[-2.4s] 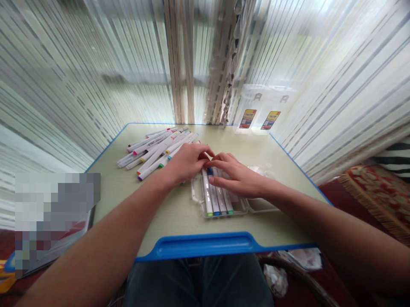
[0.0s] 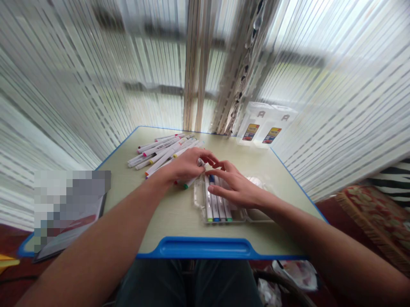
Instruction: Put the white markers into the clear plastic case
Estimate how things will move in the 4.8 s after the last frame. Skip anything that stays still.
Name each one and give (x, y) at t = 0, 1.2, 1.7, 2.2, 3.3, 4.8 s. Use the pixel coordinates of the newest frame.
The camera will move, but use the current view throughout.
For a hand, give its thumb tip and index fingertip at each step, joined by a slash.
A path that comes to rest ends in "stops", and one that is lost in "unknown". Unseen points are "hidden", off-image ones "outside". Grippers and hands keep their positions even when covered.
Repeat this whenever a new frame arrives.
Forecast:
left hand: (204, 169)/(219, 165) (205, 169)/(217, 165) (205, 168)/(216, 165) (203, 169)/(216, 166) (175, 131)/(172, 127) (234, 154)/(229, 155)
right hand: (209, 192)/(204, 177) (221, 180)/(215, 178) (225, 178)/(219, 178) (225, 178)/(219, 179) (226, 170)/(220, 172) (227, 164)/(223, 156)

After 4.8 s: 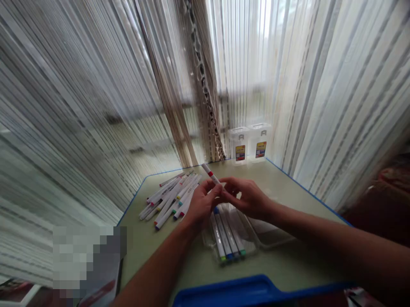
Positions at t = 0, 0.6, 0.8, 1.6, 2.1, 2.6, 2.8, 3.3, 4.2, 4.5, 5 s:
white marker with red band: (216, 180) (222, 176) (224, 174) (228, 177) stops
left hand: (223, 185)/(221, 185) (208, 177)/(211, 174) (208, 179)/(214, 173) (216, 184)/(219, 179) (217, 184)/(220, 178) (216, 184)/(218, 181) (213, 180)/(217, 182) (220, 187)/(219, 177) (221, 190)/(220, 179) (216, 184)/(219, 180) (213, 181)/(218, 180)
right hand: (220, 195)/(216, 187) (233, 171)/(231, 173) (236, 168)/(236, 170) stops

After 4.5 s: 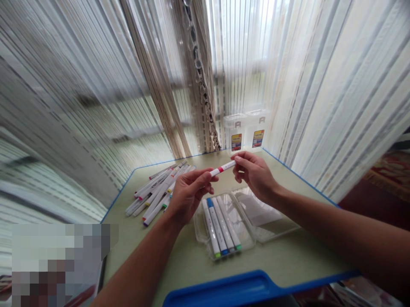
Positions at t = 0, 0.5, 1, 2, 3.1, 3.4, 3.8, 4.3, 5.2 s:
white marker with red band: (224, 168) (223, 167) (224, 166) (221, 171) (220, 178) (211, 175) (206, 174) (205, 172) (211, 166)
left hand: (211, 176)/(214, 171) (208, 172)/(213, 171) (209, 172)/(211, 173) (214, 177)/(214, 176) (211, 175)/(213, 176) (203, 171)/(205, 173) (195, 169)/(198, 171) (192, 168)/(194, 169) (202, 166)/(206, 168)
right hand: (234, 157)/(235, 160) (234, 157)/(235, 159) (233, 158)/(234, 162) (228, 164)/(228, 168) (218, 180)/(216, 180) (220, 175)/(216, 178) (221, 175)/(213, 173) (225, 174)/(212, 169) (228, 162)/(224, 161)

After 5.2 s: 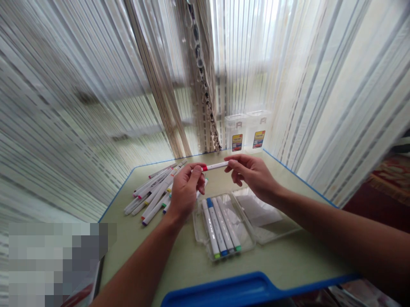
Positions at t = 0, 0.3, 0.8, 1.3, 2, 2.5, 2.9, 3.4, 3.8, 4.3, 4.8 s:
white marker with red band: (212, 166) (218, 164) (217, 168) (225, 177) (214, 171) (213, 168) (215, 165) (218, 166) (217, 168) (221, 175) (224, 179)
left hand: (203, 166)/(206, 168) (205, 168)/(210, 163) (209, 171)/(210, 169) (219, 180)/(221, 178) (204, 172)/(209, 171) (199, 170)/(204, 169) (197, 169)/(206, 165) (204, 171)/(211, 165) (207, 172)/(210, 168) (216, 177)/(214, 177) (219, 180)/(221, 180)
right hand: (229, 162)/(225, 161) (233, 157)/(231, 158) (230, 161)/(229, 164) (219, 180)/(226, 180) (227, 167)/(223, 170) (230, 162)/(223, 164) (235, 159)/(227, 159) (236, 158)/(230, 158) (234, 158)/(229, 161) (220, 180)/(225, 177) (219, 184)/(225, 183)

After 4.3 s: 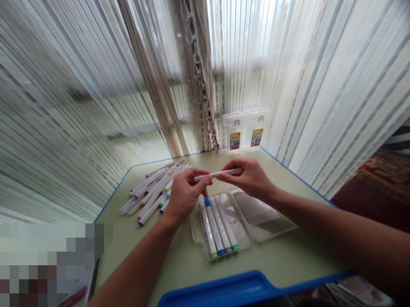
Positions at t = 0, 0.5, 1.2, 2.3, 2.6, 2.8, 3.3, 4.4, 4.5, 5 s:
white marker with red band: (218, 174) (221, 178) (212, 173) (213, 166) (215, 167) (214, 166) (216, 168) (216, 176) (216, 176) (220, 178)
left hand: (213, 176)/(211, 176) (216, 179)/(218, 179) (202, 169)/(202, 171) (198, 167)/(205, 167) (198, 170)/(206, 166) (198, 170)/(207, 166) (201, 170)/(207, 167) (211, 176)/(208, 178) (213, 177)/(208, 179) (219, 183)/(215, 179)
right hand: (217, 179)/(222, 175) (216, 183)/(223, 182) (219, 177)/(214, 172) (229, 158)/(223, 162) (232, 156)/(225, 162) (232, 157)/(226, 161) (232, 158)/(226, 163) (219, 172)/(222, 176) (218, 175)/(221, 176) (216, 183)/(222, 181)

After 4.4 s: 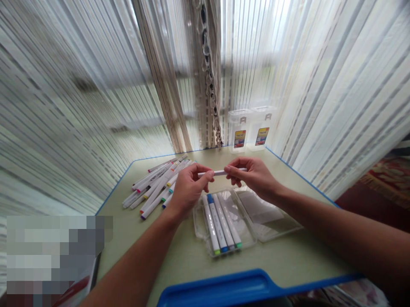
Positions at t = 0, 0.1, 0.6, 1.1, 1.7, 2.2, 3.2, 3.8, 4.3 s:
white marker with red band: (221, 172) (221, 173) (224, 175) (224, 174) (219, 169) (219, 165) (227, 164) (222, 164) (223, 170)
left hand: (216, 172)/(212, 174) (218, 174)/(212, 176) (224, 180)/(220, 176) (220, 175)/(221, 173) (212, 168)/(213, 172) (206, 164)/(209, 168) (219, 174)/(224, 163) (212, 167)/(215, 166) (216, 171)/(215, 171)
right hand: (225, 169)/(227, 172) (224, 172)/(226, 173) (220, 180)/(227, 178) (221, 177)/(225, 177) (229, 166)/(226, 170) (235, 158)/(226, 160) (238, 154)/(235, 156) (236, 154)/(232, 159) (225, 172)/(223, 170)

